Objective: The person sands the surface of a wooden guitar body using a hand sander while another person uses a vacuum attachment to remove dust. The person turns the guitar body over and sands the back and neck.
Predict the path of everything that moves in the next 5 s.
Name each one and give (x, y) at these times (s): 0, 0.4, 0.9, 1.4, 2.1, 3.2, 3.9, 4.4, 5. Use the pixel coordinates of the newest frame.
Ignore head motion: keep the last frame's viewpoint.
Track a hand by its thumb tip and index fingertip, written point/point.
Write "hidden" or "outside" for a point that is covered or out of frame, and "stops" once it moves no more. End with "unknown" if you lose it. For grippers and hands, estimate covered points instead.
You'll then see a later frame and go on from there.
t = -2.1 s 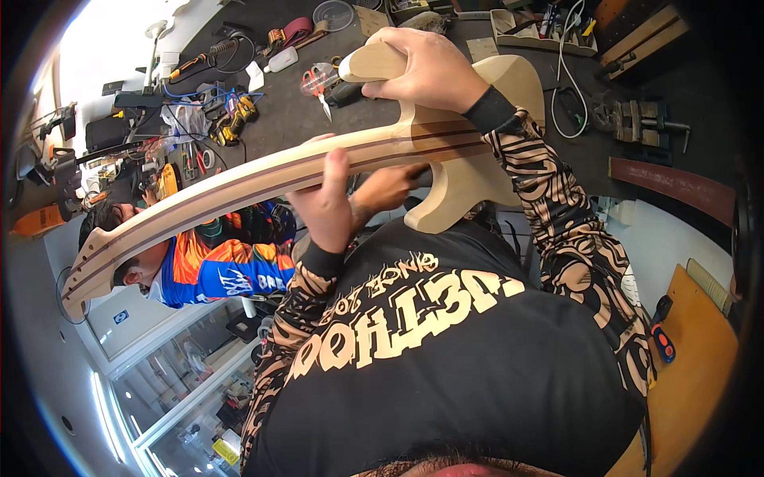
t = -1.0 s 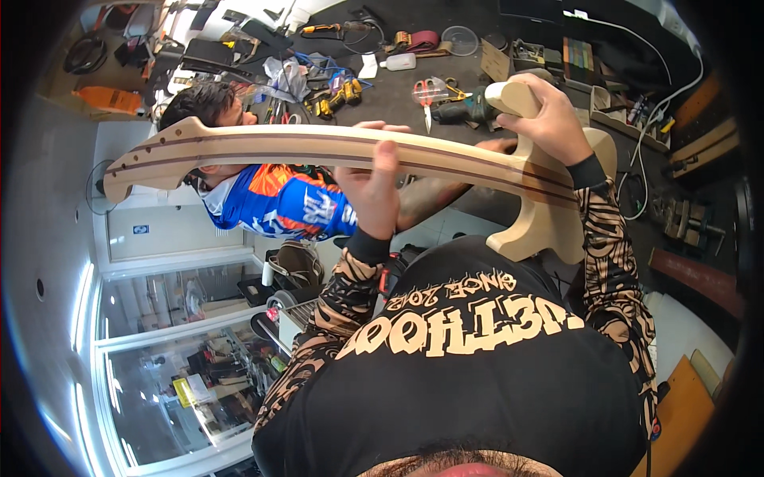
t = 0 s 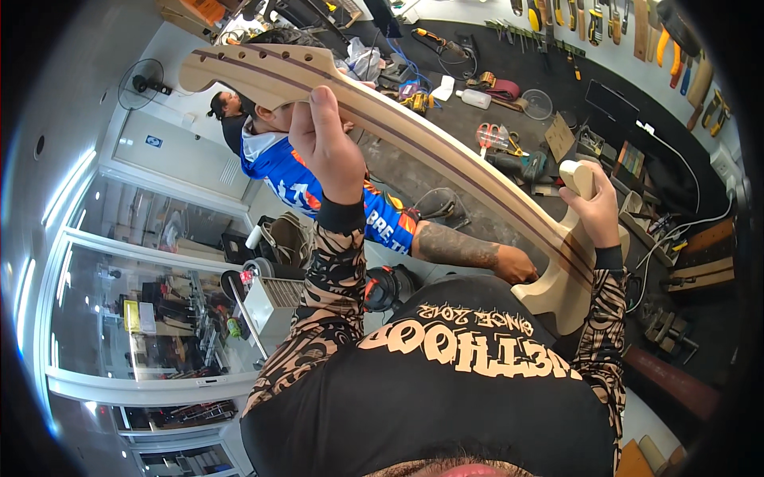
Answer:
unfinished wooden guitar with striped neck: (495, 193) (492, 186) (487, 185) (481, 191) (489, 183) (497, 217) (496, 212) (482, 197) (459, 194)
gray electric palm sander with yellow label: (437, 206) (437, 206) (437, 206) (437, 206) (437, 206) (437, 206) (441, 217) (403, 210) (340, 226)
left hand: (315, 90)/(333, 72) (324, 95)/(349, 73) (319, 97)/(338, 75) (305, 105)/(329, 94) (350, 104)/(363, 103) (427, 170)/(430, 185) (454, 234)/(447, 205) (396, 215)/(381, 202) (312, 222)/(314, 209)
right hand: (564, 192)/(574, 165) (563, 191)/(571, 165) (558, 199)/(557, 172) (527, 256)/(537, 193) (536, 226)/(521, 200) (520, 250)/(521, 237) (482, 197)/(485, 219) (469, 200)/(485, 208) (442, 199)/(460, 204)

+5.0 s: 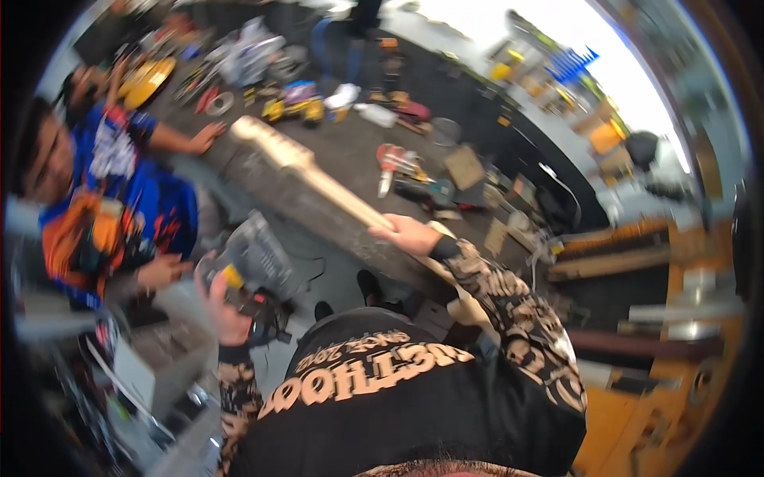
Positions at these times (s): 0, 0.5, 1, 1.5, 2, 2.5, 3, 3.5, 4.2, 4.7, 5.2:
unfinished wooden guitar with striped neck: (382, 223) (384, 229) (427, 200) (490, 217) (534, 233) (537, 245) (532, 232) (562, 252) (608, 246) (579, 271) (560, 275)
gray electric palm sander with yellow label: (253, 274) (269, 275) (267, 264) (265, 181) (460, 184) (324, 91) (497, 136) (589, 100) (670, 124) (699, 110) hidden
left hand: (218, 276)/(210, 255) (251, 286)/(234, 267) (241, 281)/(227, 258) (179, 197)/(221, 174) (382, 165)/(382, 75) (236, 70)/(283, 36) (450, 127)/(424, 3) (550, 80)/outside (630, 90)/outside unknown
right hand: (370, 231)/(377, 232) (374, 233)/(383, 238) (408, 203)/(414, 196) (505, 158)/(529, 160) unknown

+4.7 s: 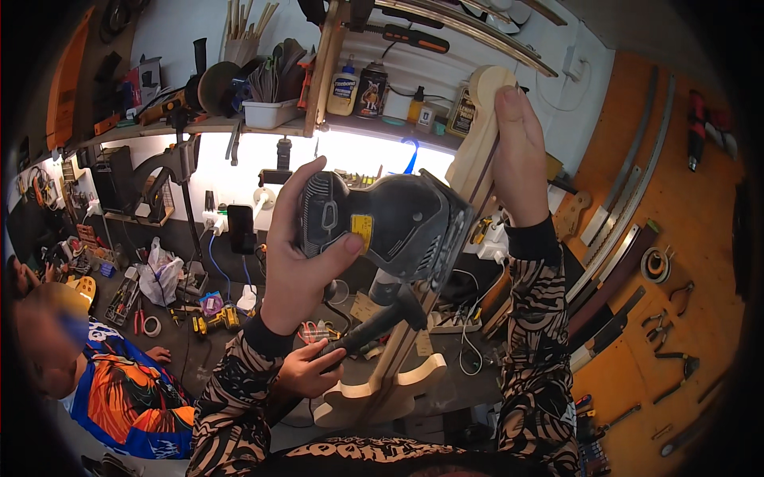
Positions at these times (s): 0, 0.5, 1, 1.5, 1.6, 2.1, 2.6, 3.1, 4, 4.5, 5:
unfinished wooden guitar with striped neck: (408, 328) (405, 336) (405, 345) (402, 348) (403, 346) (405, 343) (408, 342) (409, 339) stops
gray electric palm sander with yellow label: (388, 227) (389, 229) (382, 238) (399, 234) (400, 232) (398, 226) (401, 225) (399, 226) (401, 224) (399, 222) (405, 224)
left hand: (361, 241)/(322, 167) (365, 243)/(320, 159) (353, 255)/(308, 169) (371, 256)/(329, 171) (372, 254)/(331, 170) (370, 249)/(329, 166) (371, 247)/(329, 163) (370, 245)/(332, 163) (376, 244)/(337, 164) (373, 242)/(336, 163) (380, 245)/(343, 164)
right hand: (509, 87)/(479, 90) (525, 95)/(496, 101) (529, 98)/(505, 101) (526, 97)/(499, 101) (526, 96)/(497, 102) (531, 100)/(502, 103) (533, 99)/(502, 105) (529, 98)/(500, 103) (529, 98)/(502, 101) (530, 98)/(501, 100) (535, 102)/(507, 101)

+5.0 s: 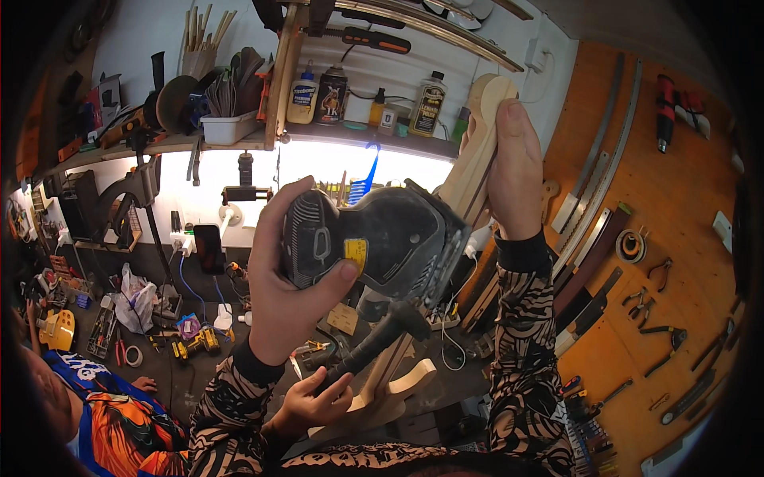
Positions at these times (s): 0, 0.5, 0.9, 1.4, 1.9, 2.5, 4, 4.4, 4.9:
unfinished wooden guitar with striped neck: (396, 349) (396, 354) (394, 353) (394, 354) (400, 343) (401, 342) (399, 342) (401, 340) (406, 336)
left hand: (353, 267)/(307, 182) (345, 260)/(296, 180) (342, 261)/(294, 179) (348, 255)/(301, 176) (343, 253)/(299, 178) (349, 255)/(306, 175) (348, 257)/(315, 179) (356, 258)/(322, 182) (363, 254)/(324, 174)

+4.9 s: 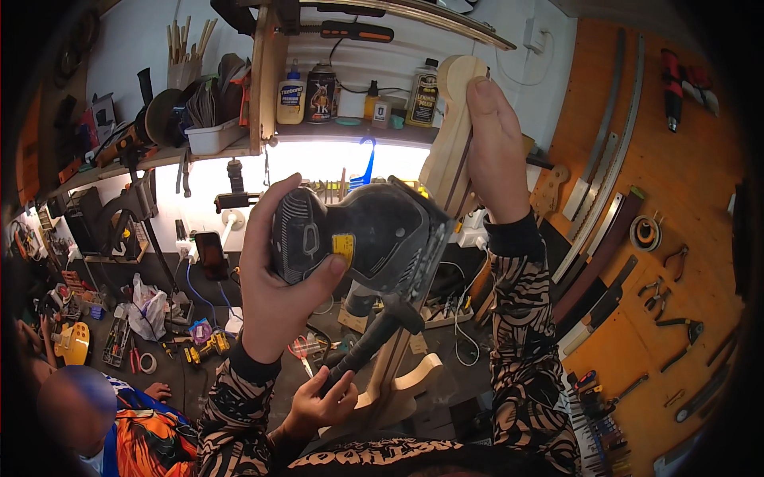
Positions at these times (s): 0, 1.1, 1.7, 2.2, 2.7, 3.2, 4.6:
unfinished wooden guitar with striped neck: (396, 343) (405, 317) (419, 319) stops
gray electric palm sander with yellow label: (363, 238) (313, 249) (330, 246) (319, 243) (310, 236) stops
left hand: (343, 260)/(298, 178) (282, 255)/(252, 188) (302, 247)/(262, 178) (291, 248)/(253, 177) (278, 244)/(241, 179) (278, 240)/(240, 174) (278, 239)/(236, 173)
right hand: (481, 78)/(449, 82) (402, 72)/(400, 94) (415, 71)/(405, 79) (408, 73)/(399, 81) (411, 72)/(404, 86) (415, 70)/(405, 81) (415, 71)/(408, 79)

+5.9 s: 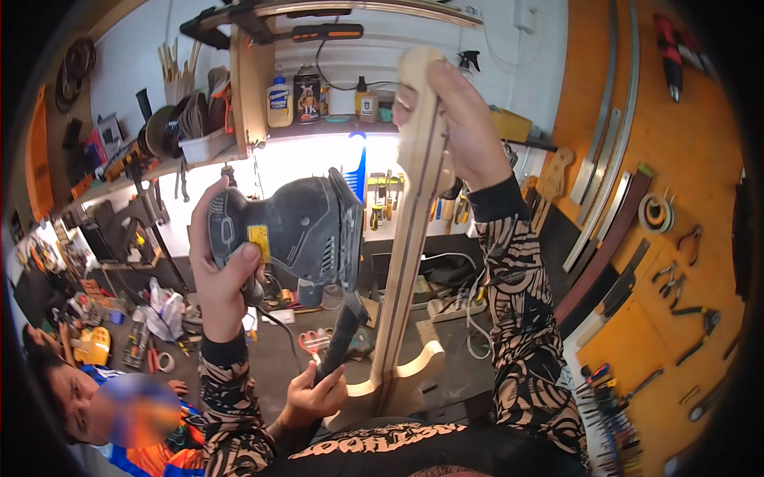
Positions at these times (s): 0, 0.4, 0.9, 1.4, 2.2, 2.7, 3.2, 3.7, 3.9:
unfinished wooden guitar with striped neck: (399, 292) (405, 291) (398, 304) (398, 303) (404, 299) (407, 304) (405, 305) (394, 304) (414, 289)
gray electric palm sander with yellow label: (289, 234) (303, 232) (328, 236) (325, 234) (311, 220) (307, 217) (316, 224) (268, 220) (268, 208)
left hand: (253, 248)/(217, 203) (269, 235)/(231, 176) (297, 247)/(268, 180) (293, 238)/(257, 174) (281, 226)/(249, 168) (273, 225)/(245, 168) (281, 226)/(251, 168) (318, 352)/(326, 335) (338, 364)/(353, 360)
right hand: (438, 64)/(410, 73) (458, 66)/(425, 87) (414, 57)/(398, 66) (400, 60)/(388, 68) (394, 66)/(384, 67) (398, 64)/(389, 69) (394, 62)/(385, 76) (442, 66)/(420, 70) (472, 88)/(448, 86)

